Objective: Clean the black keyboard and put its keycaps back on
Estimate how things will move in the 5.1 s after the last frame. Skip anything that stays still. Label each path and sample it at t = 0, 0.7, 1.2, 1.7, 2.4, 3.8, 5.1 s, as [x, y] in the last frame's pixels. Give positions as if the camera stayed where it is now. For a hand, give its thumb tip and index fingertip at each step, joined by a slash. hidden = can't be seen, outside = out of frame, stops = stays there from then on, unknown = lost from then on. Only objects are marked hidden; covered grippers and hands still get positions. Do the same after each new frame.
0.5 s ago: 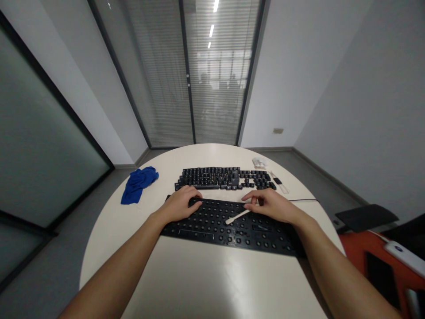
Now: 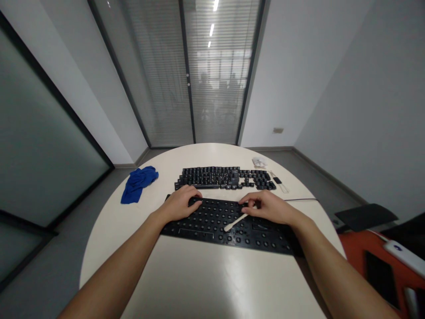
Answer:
black keyboard without keycaps: [227, 223] [227, 223] [226, 223] [225, 224] [224, 223] [216, 221] [215, 221]
small white cleaning brush: [238, 220] [245, 228] [245, 222] [242, 216] [239, 215] [233, 207] [235, 227]
left hand: [200, 202]/[201, 199] [200, 202]/[201, 200] [199, 202]/[201, 200] [200, 202]/[201, 200] [196, 201]/[197, 200] [206, 216]/[211, 207] [203, 214]/[209, 205]
right hand: [242, 210]/[239, 206] [246, 216]/[241, 210] [248, 210]/[246, 208] [245, 207]/[244, 206] [244, 211]/[242, 205] [242, 204]/[239, 201] [239, 224]/[239, 223]

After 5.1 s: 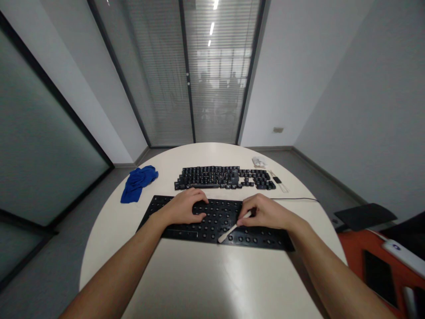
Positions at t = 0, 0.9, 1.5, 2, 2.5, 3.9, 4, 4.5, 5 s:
small white cleaning brush: [234, 227] [242, 226] [238, 221] [237, 215] [239, 213] [233, 210] [233, 210] [237, 210] [238, 210]
right hand: [238, 225]/[238, 223] [242, 218]/[251, 221] [239, 211]/[245, 215] [239, 204]/[246, 210] [241, 201]/[244, 205] [239, 204]/[242, 209] [239, 205]/[242, 209] [243, 204]/[249, 211] [244, 204]/[251, 211]

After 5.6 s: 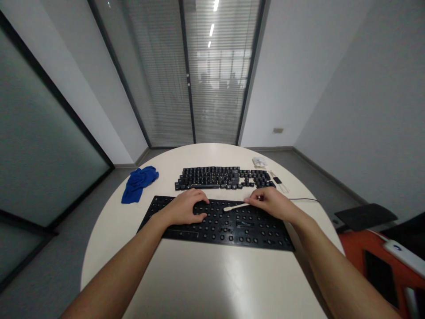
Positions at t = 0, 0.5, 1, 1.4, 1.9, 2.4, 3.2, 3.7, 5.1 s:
small white cleaning brush: [238, 206] [239, 205] [241, 199] [240, 199] [236, 199] [231, 199] [227, 199] [231, 203] [237, 215]
right hand: [244, 199]/[253, 208] [245, 199]/[253, 208] [248, 194]/[254, 202] [247, 195]/[254, 202] [244, 195]/[246, 201] [241, 196]/[241, 200] [237, 196]/[237, 200] [240, 199]/[240, 203] [244, 213]/[242, 213]

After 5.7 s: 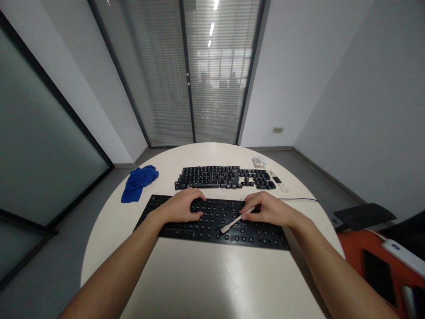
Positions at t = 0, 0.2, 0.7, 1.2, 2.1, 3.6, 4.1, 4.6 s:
black keyboard without keycaps: [211, 220] [212, 220] [212, 220] [211, 220] [210, 221] [198, 221] stops
small white cleaning brush: [236, 220] [238, 222] [233, 225] [237, 209] [236, 199] [236, 200] [240, 199] [243, 200]
right hand: [242, 218]/[239, 216] [244, 222]/[242, 219] [239, 223]/[234, 220] [244, 207]/[242, 208] [243, 198]/[242, 198] [244, 200]/[241, 201] [247, 200]/[245, 201] [252, 200]/[249, 200]

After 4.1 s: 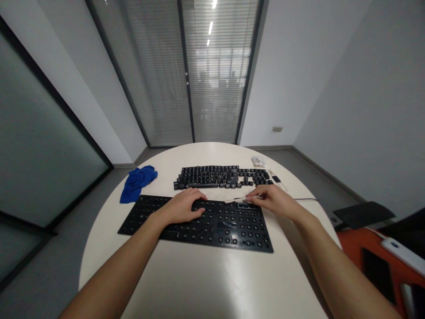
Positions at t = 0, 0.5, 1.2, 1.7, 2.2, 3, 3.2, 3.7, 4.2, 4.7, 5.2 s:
small white cleaning brush: [240, 198] [243, 199] [243, 207] [244, 208] [245, 210] [239, 203] [238, 204] [237, 205] [234, 204] [234, 208] [238, 209]
right hand: [247, 199]/[245, 200] [252, 199]/[249, 199] [250, 205]/[249, 207] [252, 206]/[250, 207] [251, 208]/[250, 210] [246, 203]/[244, 203] [246, 203]/[243, 203] [245, 204]/[243, 204] [241, 203]/[237, 203] [241, 207]/[238, 207] [245, 208]/[242, 208]

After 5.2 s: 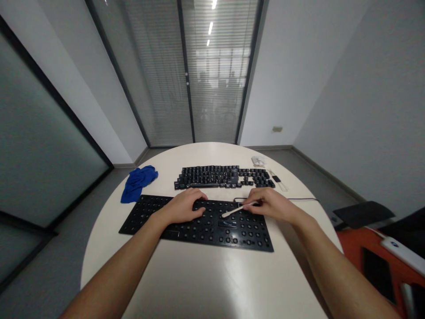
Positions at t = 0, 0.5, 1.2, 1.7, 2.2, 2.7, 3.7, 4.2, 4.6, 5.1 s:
black keyboard without keycaps: [198, 221] [198, 221] [198, 221] [198, 220] [198, 220] [198, 221] [182, 221] stops
small white cleaning brush: [238, 209] [240, 217] [237, 226] [234, 224] [239, 225] [244, 224] [239, 228] [239, 224] [237, 218] [237, 206]
left hand: [202, 209]/[207, 202] [203, 209]/[207, 202] [203, 208]/[207, 201] [203, 207]/[207, 201] [202, 208]/[207, 201] [202, 208]/[207, 201] [205, 206]/[206, 202] [204, 206]/[212, 204] [211, 215]/[213, 206] [214, 232]/[217, 205]
right hand: [244, 208]/[242, 208] [247, 214]/[243, 214] [245, 222]/[240, 221] [241, 222]/[236, 222] [246, 222]/[242, 221] [249, 223]/[246, 221] [244, 226]/[241, 224] [244, 221]/[241, 219] [242, 216]/[239, 213] [242, 204]/[242, 206]

